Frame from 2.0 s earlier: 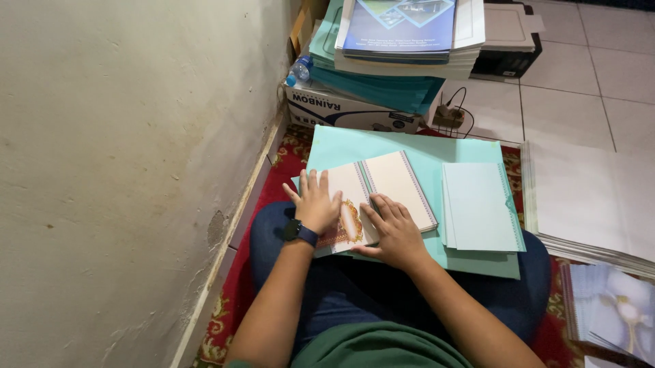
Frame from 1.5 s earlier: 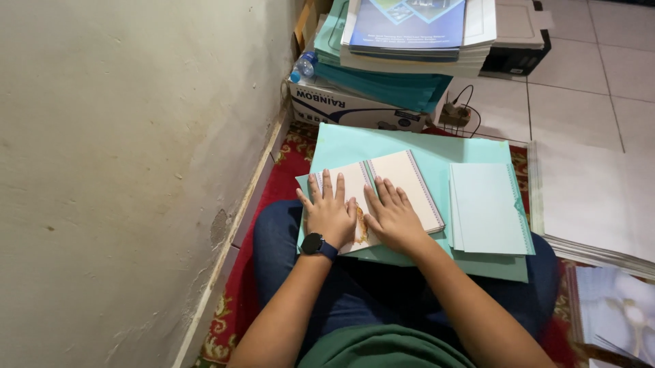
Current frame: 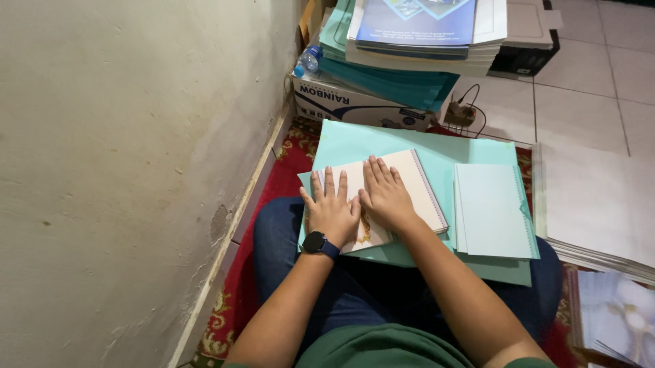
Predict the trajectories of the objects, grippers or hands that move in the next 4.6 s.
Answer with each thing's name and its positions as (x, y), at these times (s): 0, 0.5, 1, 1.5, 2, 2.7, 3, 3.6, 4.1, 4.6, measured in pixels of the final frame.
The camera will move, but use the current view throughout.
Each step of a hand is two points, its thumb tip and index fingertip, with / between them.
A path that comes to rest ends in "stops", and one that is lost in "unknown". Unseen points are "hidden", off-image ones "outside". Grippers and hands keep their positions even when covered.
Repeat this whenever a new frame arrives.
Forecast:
left hand: (357, 199)/(343, 173) (357, 199)/(344, 173) (357, 199)/(343, 173) (356, 198)/(343, 174) (357, 197)/(344, 173) (362, 206)/(349, 181) (370, 226)/(359, 204) (360, 189)/(346, 167) stops
right hand: (359, 191)/(365, 165) (366, 212)/(371, 183) (359, 188)/(364, 162) (366, 208)/(369, 181) (369, 204)/(373, 178) (374, 196)/(362, 171) (373, 195)/(363, 171) (366, 190)/(364, 166) (369, 212)/(370, 183) (364, 194)/(366, 168)

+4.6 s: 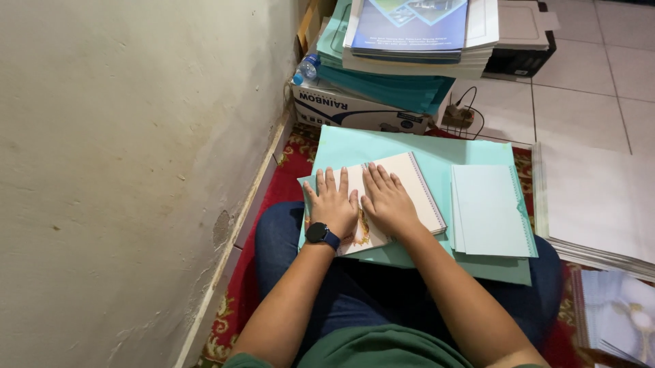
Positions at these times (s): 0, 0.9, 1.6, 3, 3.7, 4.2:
left hand: (356, 192)/(344, 170) (355, 191)/(343, 170) (366, 217)/(361, 190) (384, 217)/(360, 197) (470, 308)/(453, 297) (328, 200)/(327, 203)
right hand: (361, 197)/(363, 172) (363, 206)/(365, 180) (367, 206)/(367, 180) (484, 237)/(532, 222) (510, 227)/(518, 195) (336, 245)/(328, 220)

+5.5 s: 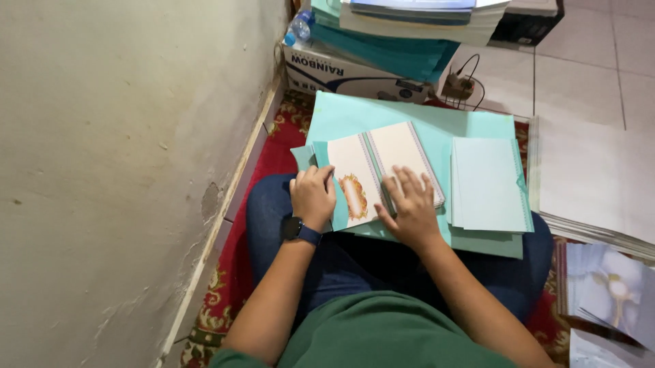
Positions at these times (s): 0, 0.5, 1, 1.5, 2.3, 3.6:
right hand: (373, 205)/(381, 178) (365, 226)/(368, 186) (365, 227)/(372, 184) (364, 225)/(372, 184) (369, 216)/(373, 182) (370, 183)/(368, 167)

